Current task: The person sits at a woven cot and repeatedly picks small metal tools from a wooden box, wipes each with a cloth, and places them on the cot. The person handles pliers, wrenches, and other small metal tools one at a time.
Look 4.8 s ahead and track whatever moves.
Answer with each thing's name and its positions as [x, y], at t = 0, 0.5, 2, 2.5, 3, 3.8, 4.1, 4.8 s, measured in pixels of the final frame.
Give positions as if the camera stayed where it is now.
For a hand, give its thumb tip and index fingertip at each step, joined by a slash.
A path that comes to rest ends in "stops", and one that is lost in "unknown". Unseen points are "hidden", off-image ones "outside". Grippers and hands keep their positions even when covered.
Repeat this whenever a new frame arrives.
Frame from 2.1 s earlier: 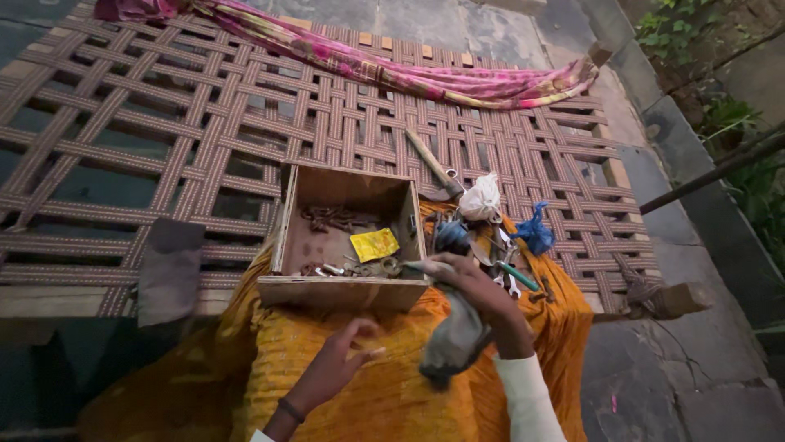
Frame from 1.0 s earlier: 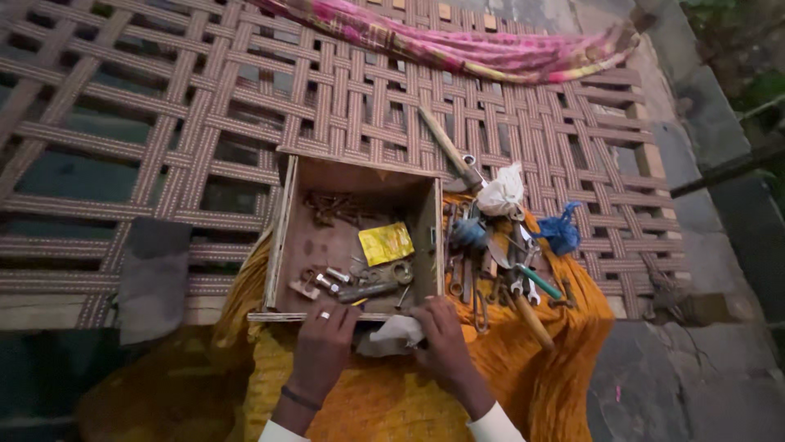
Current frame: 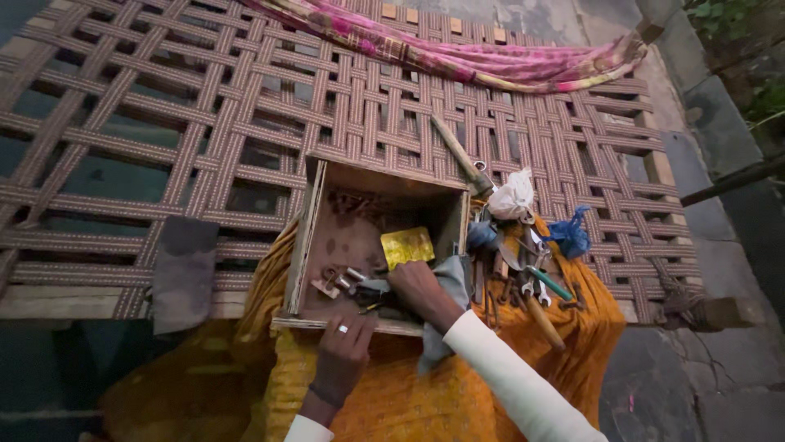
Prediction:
grey cloth rag: [446, 295] [431, 316] [434, 398] outside outside outside outside outside
grey metal tube spanner: [375, 290] [393, 290] [421, 355] [401, 441] outside outside outside outside
left hand: [363, 341]/[371, 321] [363, 335]/[370, 314] [411, 374]/[410, 356] outside outside outside outside outside
right hand: [398, 283]/[402, 285] [410, 275]/[411, 269] [431, 330]/[429, 327] [454, 404]/[438, 387] outside outside outside outside

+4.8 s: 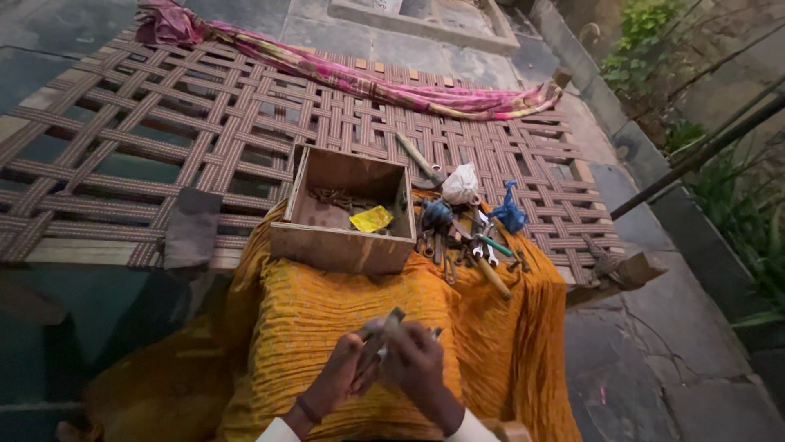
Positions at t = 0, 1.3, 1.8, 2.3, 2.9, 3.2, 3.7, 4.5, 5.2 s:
grey cloth rag: [383, 344] [375, 407] [364, 413] [371, 394] [362, 405] [376, 387] [374, 392] [381, 393] [382, 389]
grey metal tube spanner: [383, 334] [380, 335] [348, 328] [342, 330] [358, 324] [366, 327] [366, 333] [379, 334] [381, 336]
left hand: [353, 328]/[389, 342] [363, 320]/[384, 343] [343, 307]/[360, 327] [347, 315]/[358, 314] [335, 300]/[375, 300] [354, 305]/[373, 296] [361, 309]/[375, 309] [382, 316]/[396, 333] [378, 314]/[382, 347]
right hand: [383, 344]/[386, 331] [387, 347]/[379, 337] [359, 371]/[351, 351] [377, 345]/[374, 334] [362, 362]/[350, 349] [385, 332]/[376, 318] [379, 343]/[367, 335] [392, 333]/[384, 318] [393, 330]/[386, 315]

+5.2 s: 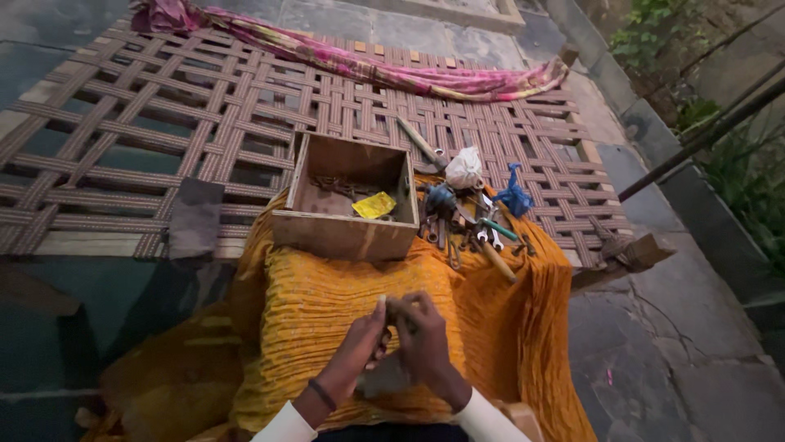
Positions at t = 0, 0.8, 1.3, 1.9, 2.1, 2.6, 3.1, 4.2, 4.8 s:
grey cloth rag: [384, 374] [385, 369] [382, 379] [393, 366] [385, 375] [386, 372] [401, 350] [416, 308] [416, 308]
grey metal tube spanner: [381, 322] [379, 312] [375, 310] [376, 317] [376, 314] [379, 311] [382, 315] [377, 327] [362, 339]
left hand: [378, 300]/[383, 333] [386, 325]/[387, 297] [383, 327]/[378, 300] [383, 329]/[379, 303] [382, 329]/[379, 304] [383, 329]/[379, 304] [394, 333]/[389, 309] [390, 333]/[390, 336] [379, 347]/[375, 345]
right hand: [394, 315]/[387, 301] [394, 315]/[384, 297] [383, 325]/[373, 310] [393, 310]/[384, 296] [390, 318]/[380, 306] [388, 317]/[379, 306] [419, 288]/[419, 278] [453, 223]/[452, 213] [484, 182]/[484, 180]

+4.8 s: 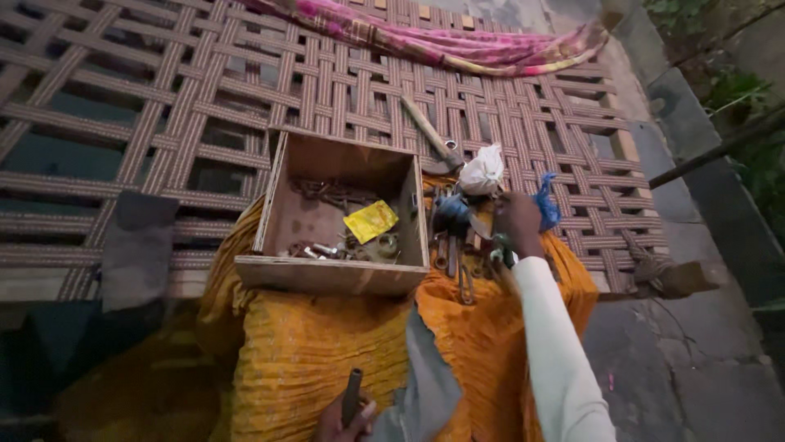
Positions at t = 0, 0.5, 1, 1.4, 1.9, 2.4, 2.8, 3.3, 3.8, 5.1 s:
grey metal tube spanner: [352, 395] [352, 392] [331, 382] [317, 385] [332, 394] [318, 406] [339, 416] [319, 417] [360, 401] [333, 383]
socket spanner with thin rod: hidden [533, 187] [484, 286] outside outside outside outside outside outside outside
left hand: [372, 406]/[368, 401] [370, 401]/[367, 396] [320, 365]/[341, 370] [308, 362]/[326, 369] [326, 369]/[361, 382] [314, 387]/[327, 386] [325, 398]/[331, 374] [312, 398]/[319, 380] [349, 372]/[354, 371] [329, 359]/[340, 379]
right hand: [501, 205]/[501, 202] [539, 177]/[535, 175] [476, 284]/[470, 276] [437, 439]/outside outside outside outside outside outside outside

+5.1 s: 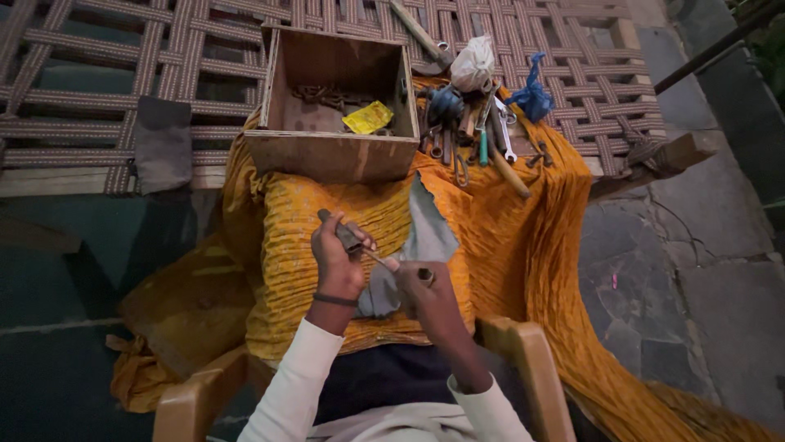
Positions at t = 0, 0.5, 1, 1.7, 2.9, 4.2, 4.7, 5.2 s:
grey metal tube spanner: [341, 231] [338, 229] [338, 225] [335, 229] [333, 227] [343, 223] [274, 196] [328, 226]
socket spanner with thin rod: [421, 275] [410, 286] [415, 271] [406, 286] [411, 279] [387, 295] [393, 296] [382, 315]
left hand: [336, 211]/[347, 226] [330, 213]/[339, 219] [317, 197]/[326, 203] [328, 210]/[336, 218] [328, 210]/[336, 220] [340, 204]/[344, 215] [284, 179]/[283, 183] [323, 212]/[309, 201]
right hand: [395, 261]/[410, 296] [380, 274]/[397, 299] [425, 248]/[444, 276] [380, 274]/[394, 305] [389, 270]/[404, 300] [370, 288]/[383, 294] [380, 301]/[390, 298] [360, 302]/[375, 308]

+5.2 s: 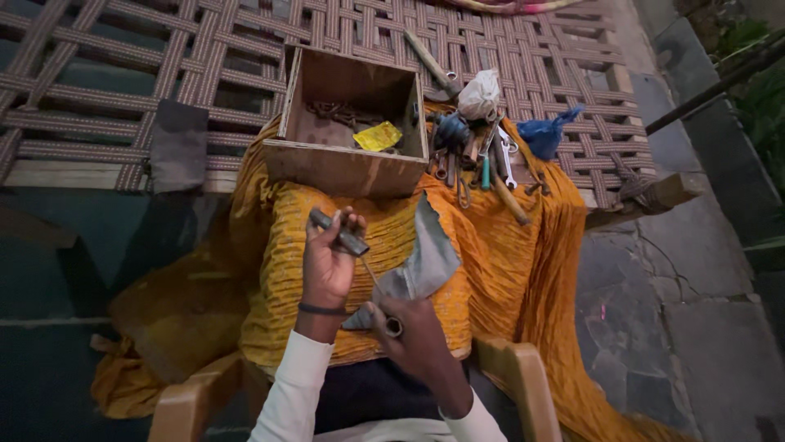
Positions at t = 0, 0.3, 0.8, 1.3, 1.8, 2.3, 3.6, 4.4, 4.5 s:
grey metal tube spanner: [340, 233] [347, 234] [348, 241] [387, 252] [398, 280] [391, 276] [348, 226] [365, 260] [362, 260]
socket spanner with thin rod: [391, 323] [412, 299] [414, 289] [454, 275] [453, 283] [445, 263] [504, 267] [472, 323] [472, 325]
left hand: [336, 220]/[323, 208] [343, 220]/[334, 208] [332, 206]/[340, 198] [416, 268]/[397, 265] [414, 281]/[406, 280] [417, 279]/[412, 276] [351, 226]/[343, 234] [334, 221]/[353, 239] [322, 227]/[348, 241]
right hand: [371, 309]/[384, 316] [385, 289]/[393, 305] [422, 280]/[439, 305] [460, 265]/[462, 282] [426, 274]/[444, 274] [452, 269]/[439, 263] [526, 238]/[501, 265] [499, 315]/[480, 322] [489, 313]/[475, 325]

